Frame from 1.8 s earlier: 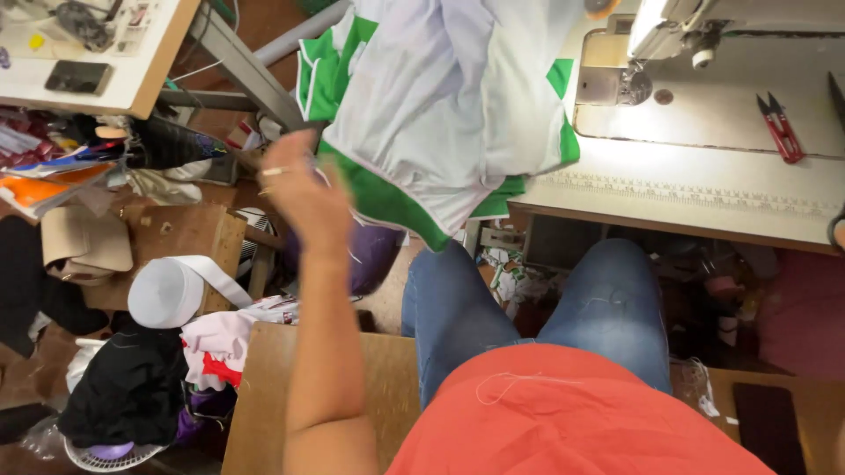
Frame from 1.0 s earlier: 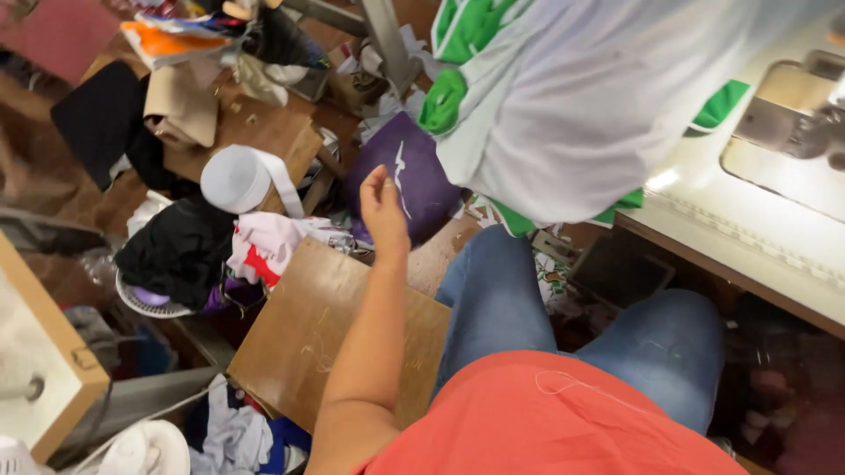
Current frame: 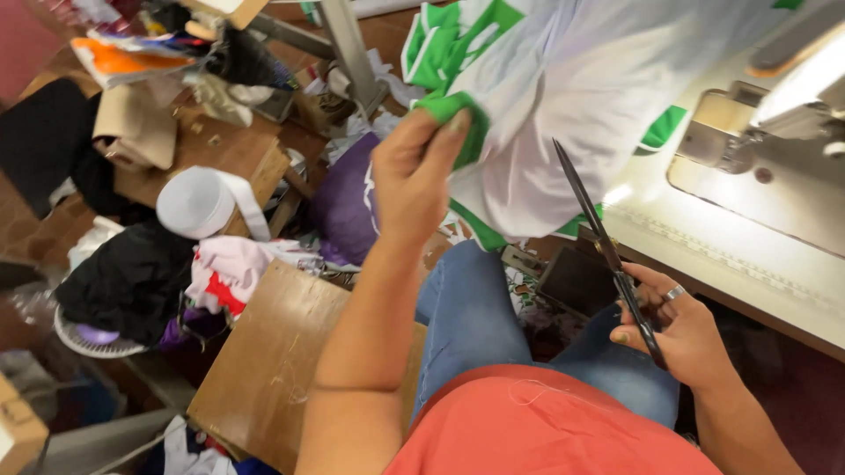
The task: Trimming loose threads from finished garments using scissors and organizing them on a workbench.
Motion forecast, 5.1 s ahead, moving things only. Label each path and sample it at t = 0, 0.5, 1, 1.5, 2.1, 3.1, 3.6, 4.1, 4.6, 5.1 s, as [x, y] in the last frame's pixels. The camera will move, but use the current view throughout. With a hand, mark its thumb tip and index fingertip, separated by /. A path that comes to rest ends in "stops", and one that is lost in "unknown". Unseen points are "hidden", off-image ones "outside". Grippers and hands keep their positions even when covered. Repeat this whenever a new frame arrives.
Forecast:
large black-handled tailor scissors: [611, 259] [581, 272] [562, 282] [561, 279] [569, 284] [578, 283] [586, 288] [585, 284] [589, 294] [589, 286]
white jersey with green trim: [581, 99] [555, 134] [550, 147] stops
left hand: [461, 126]/[468, 122] [470, 209]/[454, 227] [474, 237]/[478, 232] [477, 238]/[479, 229] [491, 243]/[490, 247] [501, 246]/[492, 256] [500, 240]/[487, 254] [514, 247]/[498, 244] [503, 232]/[500, 227] [520, 242]/[501, 238]
right hand: [614, 335]/[628, 269] [578, 356]/[605, 282] [564, 350]/[597, 290] [560, 346]/[594, 285] [568, 360]/[598, 293] [573, 351]/[609, 293] [578, 358]/[617, 299] [573, 355]/[616, 294] [582, 360]/[621, 307] [576, 351]/[616, 299]

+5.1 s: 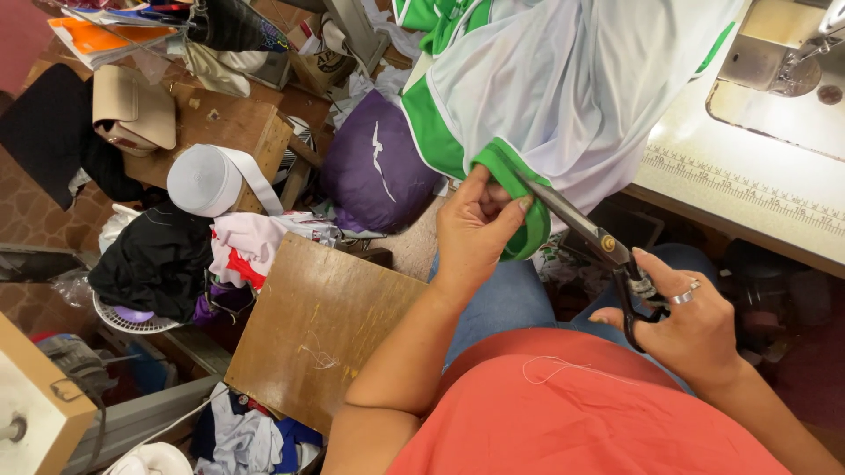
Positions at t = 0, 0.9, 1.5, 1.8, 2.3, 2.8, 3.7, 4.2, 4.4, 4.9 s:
large black-handled tailor scissors: [607, 244] [609, 243] [607, 243] [607, 239] [613, 253] [613, 249] [614, 247] [618, 260] [622, 257] [624, 247]
left hand: [526, 201]/[505, 199] [525, 199]/[523, 195] [539, 214]/[531, 182] [549, 225]/[538, 180] [519, 193]/[512, 202] [531, 204]/[510, 205] [542, 215]/[514, 210] [521, 195]/[513, 190] [524, 197]/[514, 208] [539, 201]/[530, 198]
right hand: [595, 313]/[639, 255] [595, 315]/[643, 254] [594, 313]/[636, 259] [592, 312]/[640, 252] [604, 323]/[648, 267] [601, 319]/[647, 258] [601, 317]/[645, 262] [608, 329]/[655, 273] [604, 325]/[659, 265] [607, 315]/[661, 257]

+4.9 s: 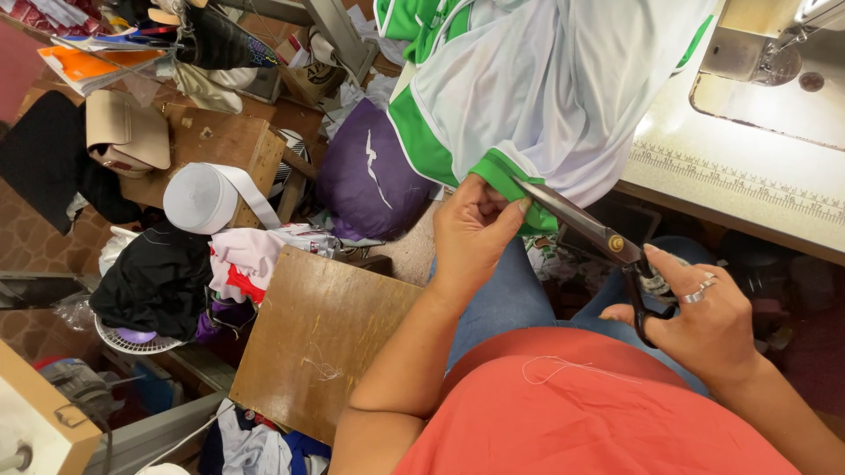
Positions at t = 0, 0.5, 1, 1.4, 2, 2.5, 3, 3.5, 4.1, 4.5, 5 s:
large black-handled tailor scissors: [615, 244] [612, 242] [615, 246] [629, 211] [626, 248] [623, 241] [616, 239] [612, 236] [621, 241] [628, 236] [686, 223]
white jersey with green trim: [541, 92] [544, 92] [543, 95] [564, 80] [546, 96] [544, 95] [543, 94] [544, 95] [541, 95] [541, 95] [557, 58]
left hand: [525, 204]/[516, 200] [536, 215]/[514, 207] [522, 200]/[513, 202] [518, 119]/[512, 135] [535, 196]/[531, 176] [542, 197]/[528, 190] [542, 206]/[523, 203] [547, 217]/[517, 220] [548, 239]/[537, 203] [554, 240]/[532, 224] [482, 53]/outside
right hand: [602, 313]/[652, 252] [599, 312]/[646, 252] [605, 314]/[648, 255] [598, 286]/[654, 228] [609, 315]/[665, 260] [614, 312]/[656, 256] [603, 308]/[648, 253] [597, 308]/[648, 251] [609, 315]/[650, 258] [611, 306]/[663, 253] [654, 298]/[706, 244]

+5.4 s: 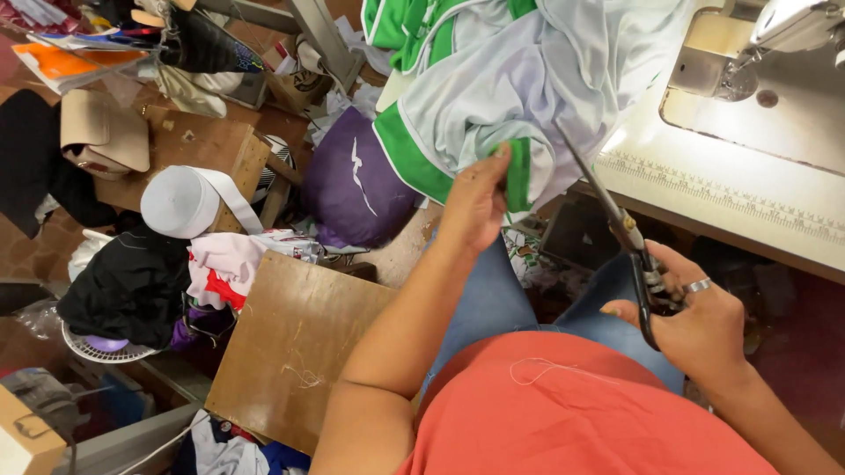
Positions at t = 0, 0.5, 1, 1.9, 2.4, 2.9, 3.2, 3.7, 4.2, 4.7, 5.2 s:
large black-handled tailor scissors: [626, 227] [635, 244] [632, 233] [617, 247] [653, 238] [687, 232] [642, 229] [619, 218] [613, 221] [621, 228] [616, 228]
white jersey with green trim: [528, 92] [519, 91] [521, 91] [523, 93] [521, 94] [536, 89] [545, 86] [530, 86] stops
left hand: [506, 148]/[519, 157] [528, 173]/[530, 184] [529, 181]/[536, 189] [525, 189]/[514, 184] [521, 177]/[524, 176] unknown
right hand: [612, 302]/[656, 244] [621, 296]/[678, 254] [611, 292]/[667, 246] [593, 315]/[656, 257] [624, 310]/[682, 252] [645, 305]/[707, 252] [615, 299]/[677, 242] [596, 285]/[658, 227] [591, 293]/[649, 231] [605, 302]/[648, 244] [594, 298]/[653, 236]

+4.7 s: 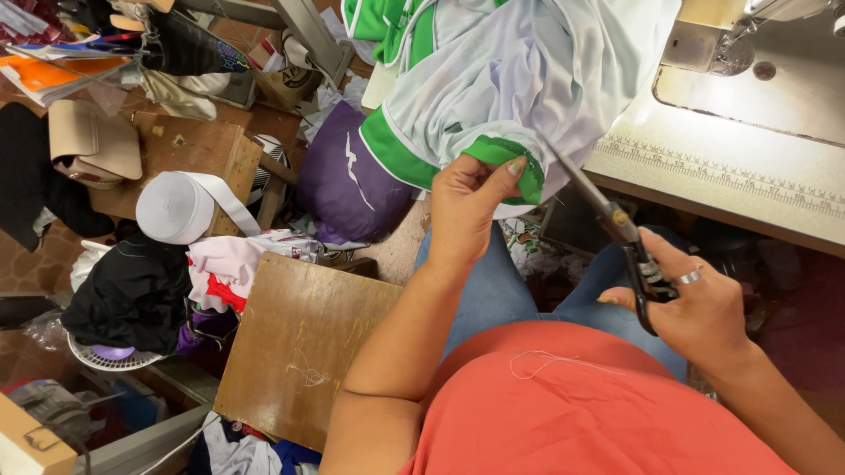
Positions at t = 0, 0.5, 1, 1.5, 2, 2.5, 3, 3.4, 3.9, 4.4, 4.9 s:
large black-handled tailor scissors: [619, 220] [614, 221] [610, 222] [641, 219] [683, 222] [686, 222] [690, 217] [712, 227] [700, 199] [707, 226] [707, 228]
white jersey with green trim: [526, 82] [521, 82] [523, 82] [520, 84] [535, 97] [513, 103] [522, 94] [515, 4] [482, 58] [498, 33] [527, 17]
left hand: [520, 168]/[513, 170] [507, 168]/[501, 163] [512, 170]/[504, 169] [512, 174]/[498, 169] [416, 119]/[447, 123] [566, 298]/[566, 258] [389, 114]/[378, 126] outside [435, 145]/[426, 133] [425, 19]/[430, 18] outside
right hand: [606, 296]/[647, 236] [594, 292]/[652, 229] [598, 295]/[643, 236] [616, 292]/[671, 233] [653, 289]/[707, 233] [655, 293]/[706, 241] [662, 291]/[711, 241] [674, 294]/[727, 248] [668, 271]/[713, 230] [675, 291]/[718, 248] [675, 301]/[716, 257]

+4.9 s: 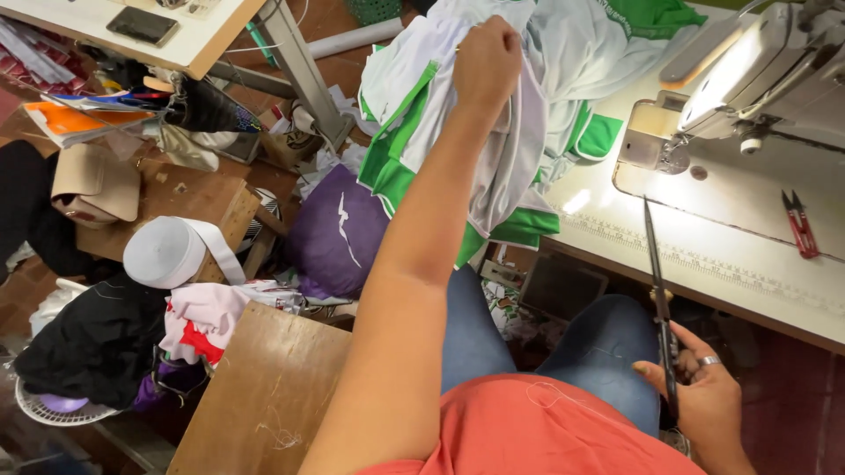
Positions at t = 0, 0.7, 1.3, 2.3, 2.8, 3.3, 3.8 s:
large black-handled tailor scissors: [660, 300] [637, 274] [609, 272] [573, 277] [568, 262] [555, 254] [554, 265]
white jersey with green trim: [508, 119] [479, 142] [476, 142] [468, 124] stops
left hand: [508, 41]/[510, 47] [561, 231]/[536, 179] [396, 218]/[397, 200] [438, 203]/[436, 214] [450, 181]/[443, 191] [449, 196]/[426, 210] [463, 213]/[452, 223]
right hand: [637, 365]/[670, 326] [618, 340]/[647, 298] [598, 335]/[622, 292] [570, 340]/[592, 292] [565, 331]/[597, 268] [551, 316]/[587, 263] [545, 325]/[583, 272]

